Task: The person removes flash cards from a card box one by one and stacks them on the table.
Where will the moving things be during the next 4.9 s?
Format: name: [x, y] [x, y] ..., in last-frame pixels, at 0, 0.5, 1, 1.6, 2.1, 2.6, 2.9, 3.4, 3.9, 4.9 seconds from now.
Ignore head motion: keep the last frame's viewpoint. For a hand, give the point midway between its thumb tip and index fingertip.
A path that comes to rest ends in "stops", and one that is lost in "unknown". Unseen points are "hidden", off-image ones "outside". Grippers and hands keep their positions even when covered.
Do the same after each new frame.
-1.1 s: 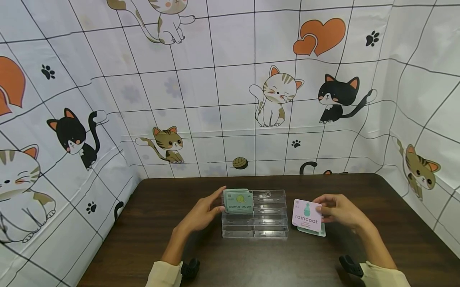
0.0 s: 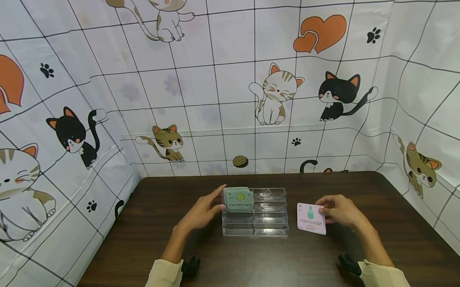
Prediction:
right hand: [320, 209] [320, 208] [319, 206] [311, 202] [305, 199] [297, 197] [293, 195] [284, 194] [275, 195] [260, 194]

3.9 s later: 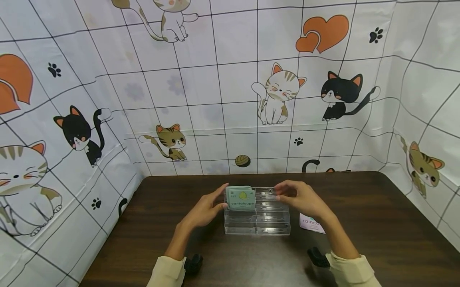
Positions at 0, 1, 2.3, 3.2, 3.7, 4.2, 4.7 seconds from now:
green cantaloupe flash card: [242, 199] [242, 199] [242, 199] [242, 199] [243, 197] [247, 190] [255, 190]
right hand: [277, 194] [262, 193] [254, 194] [253, 194] [255, 192] [261, 187] [269, 186]

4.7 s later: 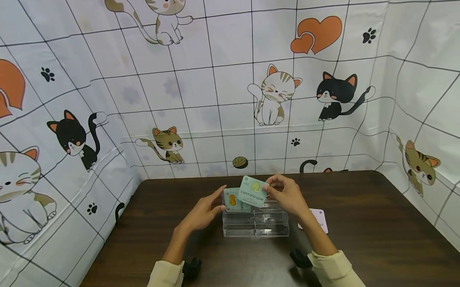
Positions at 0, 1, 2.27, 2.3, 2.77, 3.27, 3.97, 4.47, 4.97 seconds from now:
green cantaloupe flash card: [253, 191] [259, 195] [266, 198] [266, 198] [274, 199] [282, 201] [297, 202] [305, 205] [306, 207]
right hand: [266, 187] [271, 189] [279, 192] [279, 192] [286, 193] [294, 194] [308, 196] [316, 198] [318, 200]

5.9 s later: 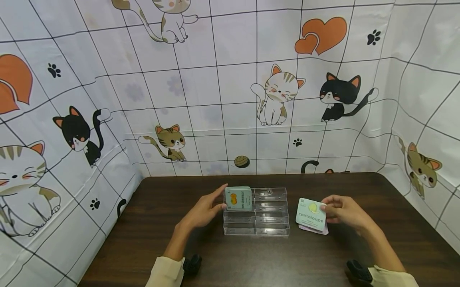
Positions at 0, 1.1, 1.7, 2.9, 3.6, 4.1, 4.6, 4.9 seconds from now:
right hand: [323, 206] [323, 209] [319, 206] [308, 201] [298, 198] [291, 198] [281, 197] [276, 198]

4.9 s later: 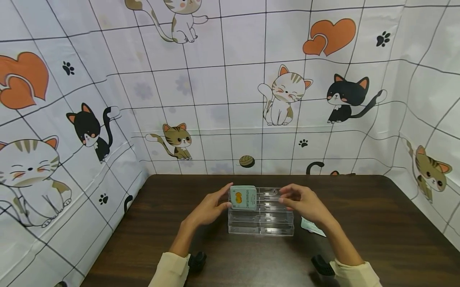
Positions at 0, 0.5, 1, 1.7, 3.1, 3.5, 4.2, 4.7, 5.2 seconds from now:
right hand: [281, 198] [271, 197] [266, 197] [266, 196] [266, 197] [266, 198] [263, 196] [260, 195] [259, 195]

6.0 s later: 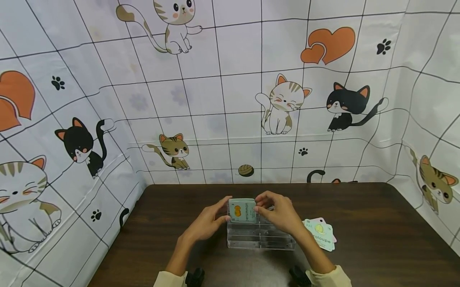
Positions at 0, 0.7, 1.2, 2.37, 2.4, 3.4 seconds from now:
green persimmon flash card: [243, 210] [243, 210] [245, 206] [263, 204] [263, 205] [294, 209]
right hand: [258, 206] [256, 206] [256, 203] [273, 197] [274, 197] [304, 201]

